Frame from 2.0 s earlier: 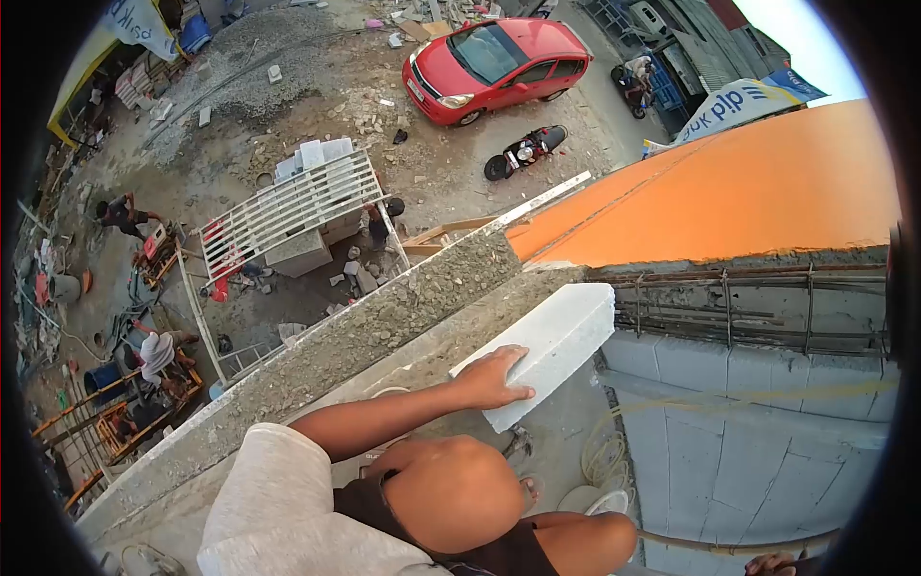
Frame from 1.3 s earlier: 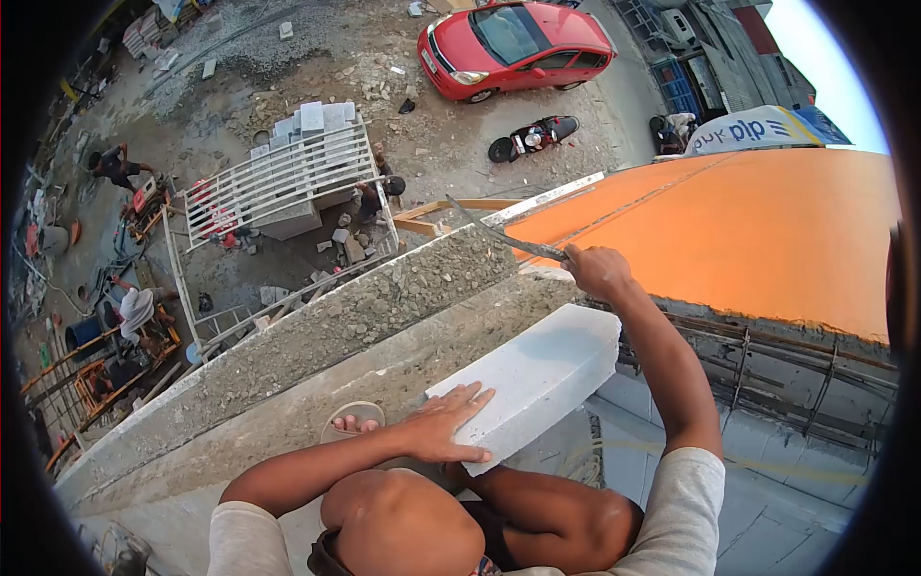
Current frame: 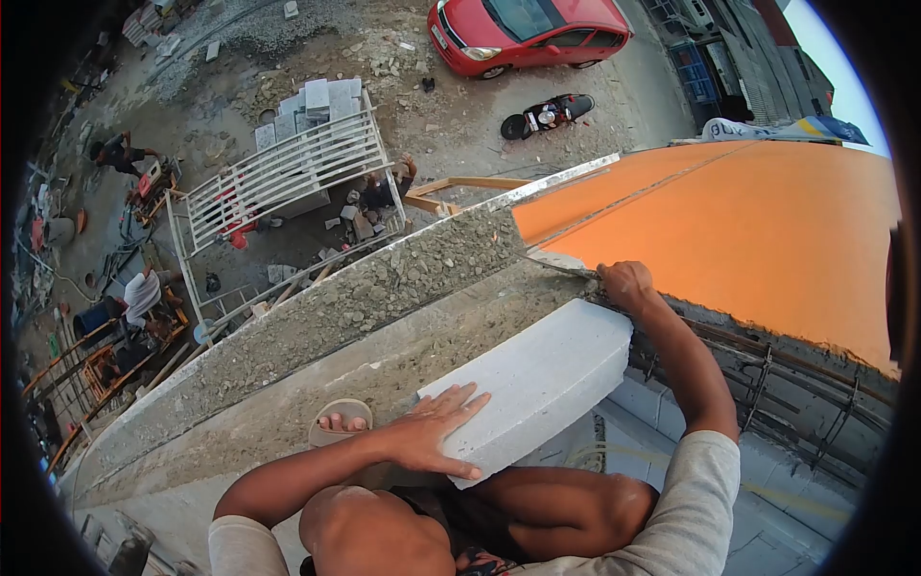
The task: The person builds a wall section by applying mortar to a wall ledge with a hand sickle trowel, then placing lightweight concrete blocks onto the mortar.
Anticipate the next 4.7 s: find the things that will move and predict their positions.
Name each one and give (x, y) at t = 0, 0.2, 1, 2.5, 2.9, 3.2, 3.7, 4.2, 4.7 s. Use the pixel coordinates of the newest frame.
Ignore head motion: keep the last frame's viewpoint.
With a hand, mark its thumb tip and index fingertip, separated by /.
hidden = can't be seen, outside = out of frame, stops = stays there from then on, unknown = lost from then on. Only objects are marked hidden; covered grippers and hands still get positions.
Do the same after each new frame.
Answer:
hand sickle trowel: (564, 268) (562, 261) (564, 258) (551, 258) (547, 253) (544, 250) (546, 256) (550, 264) (542, 250)
right hand: (604, 279)/(605, 272) (604, 279)/(605, 273) (612, 276)/(611, 273) (589, 273)/(588, 271) (587, 268)/(586, 265) stops

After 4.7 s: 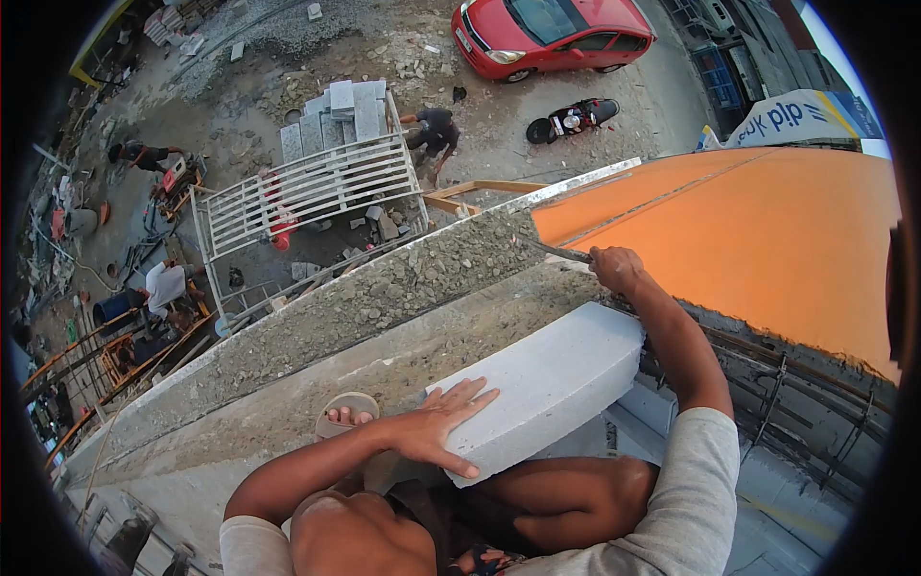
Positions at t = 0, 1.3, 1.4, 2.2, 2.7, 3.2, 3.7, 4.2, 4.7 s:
hand sickle trowel: (558, 252) (531, 236) (558, 267) (524, 250) (551, 260) (551, 256) (562, 241) (547, 253) (550, 257)
right hand: (598, 271)/(600, 265) (582, 265)/(583, 263) (590, 271)/(592, 271) (566, 261)/(569, 254) (578, 265)/(580, 261) (577, 257)/(579, 256) (592, 248)/(597, 248) (580, 261)/(583, 260) (579, 261)/(581, 262)

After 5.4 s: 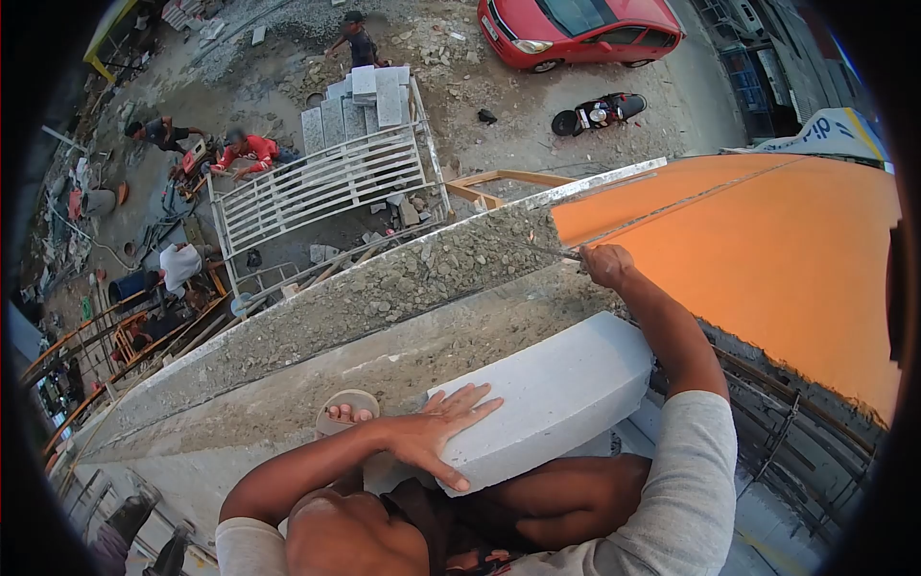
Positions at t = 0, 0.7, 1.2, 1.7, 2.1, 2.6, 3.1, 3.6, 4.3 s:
hand sickle trowel: (555, 252) (563, 255) (566, 257) (480, 285) (528, 236) (474, 288) (533, 242) (535, 263) (535, 245)
right hand: (592, 264)/(596, 264) (598, 266)/(600, 266) (596, 265)/(601, 262) (513, 282)/(520, 283) (564, 243)/(571, 249) (514, 280)/(526, 286) (576, 246)/(583, 253) (575, 264)/(581, 264) (575, 261)/(587, 262)

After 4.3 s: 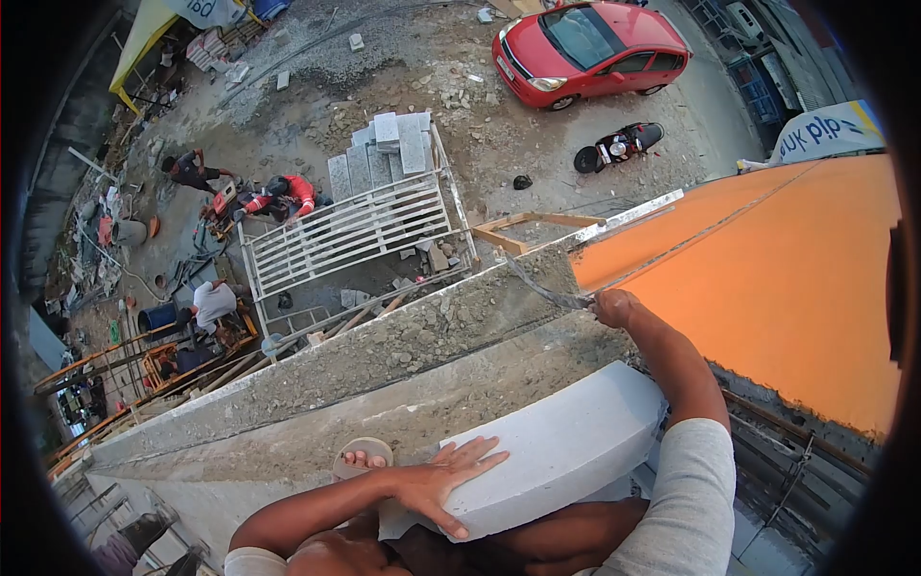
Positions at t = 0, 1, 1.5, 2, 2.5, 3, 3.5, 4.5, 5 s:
hand sickle trowel: (550, 295) (473, 333) (389, 374) (443, 354) (476, 324) (500, 332) (528, 292) (565, 299) (583, 316)
right hand: (590, 310)/(603, 309) (515, 340)/(527, 335) (426, 382)/(435, 381) (482, 354)/(495, 355) (506, 332)/(520, 331) (540, 326)/(551, 327) (573, 301)/(578, 300) (605, 305)/(616, 294) (615, 315)/(625, 303)

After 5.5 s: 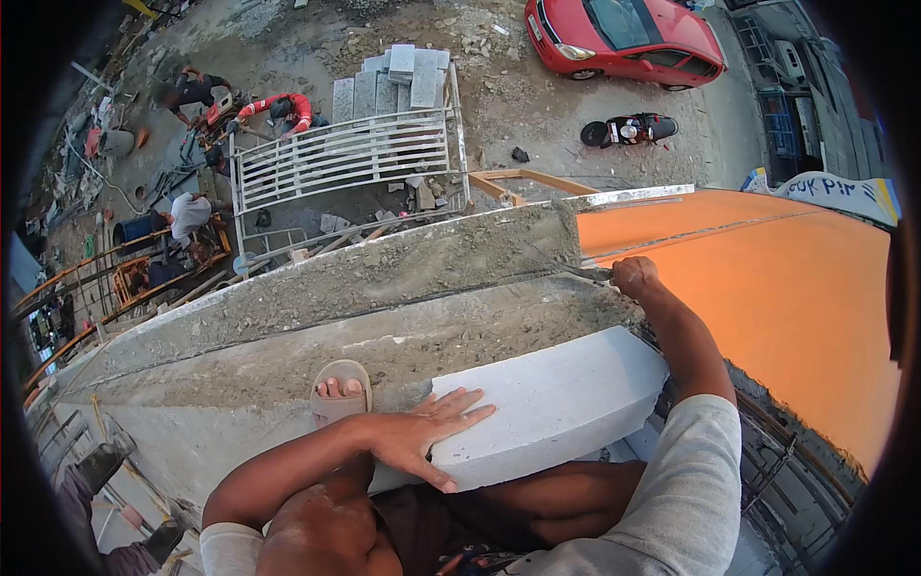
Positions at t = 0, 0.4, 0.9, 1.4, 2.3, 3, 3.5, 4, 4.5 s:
hand sickle trowel: (578, 271) (590, 271) (585, 263) (581, 264) (562, 265) (593, 273) (582, 256) (550, 264) (550, 268)
long black cable: (366, 308) (366, 308) (366, 308) (366, 308) (366, 308) (366, 308) (366, 308) (401, 306) (400, 308)
right hand: (612, 282)/(622, 278) (622, 288)/(633, 283) (629, 291)/(632, 292) (628, 296)/(636, 286) (625, 304)/(634, 296) (638, 289)/(643, 279) (628, 274)/(632, 268) (595, 273)/(601, 264) (595, 272)/(601, 264)

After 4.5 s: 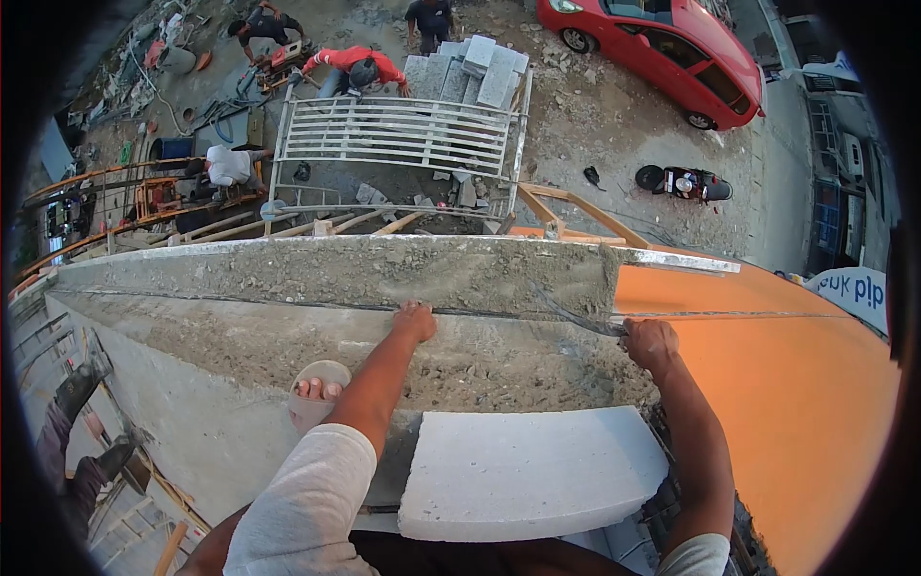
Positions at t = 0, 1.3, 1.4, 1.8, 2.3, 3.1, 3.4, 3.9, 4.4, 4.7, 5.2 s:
hand sickle trowel: (581, 321) (603, 338) (607, 337) (642, 323) (617, 316) (617, 331) (596, 327) (594, 324) (616, 327) (609, 332) (601, 327)
long black cable: (413, 308) (413, 283) (411, 272) (411, 261) (409, 259) (407, 236) (400, 230) (392, 249) (392, 260) stops
left hand: (438, 320)/(426, 307) (434, 291)/(423, 285) (434, 279)/(423, 272) (435, 268)/(423, 262) (435, 263)/(424, 259) (432, 241)/(423, 237) (431, 234)/(421, 231) (428, 252)/(417, 247) (428, 264)/(417, 258) (428, 268)/(418, 264) (426, 270)/(417, 266)
right hand: (626, 340)/(633, 333) (652, 354)/(653, 350) (659, 349)/(667, 349) (689, 326)/(695, 328) (661, 333)/(669, 331) (641, 342)/(651, 343) (627, 345)/(638, 348) (628, 338)/(637, 345) (645, 333)/(656, 344) (635, 341)/(646, 348) (636, 333)/(648, 343)

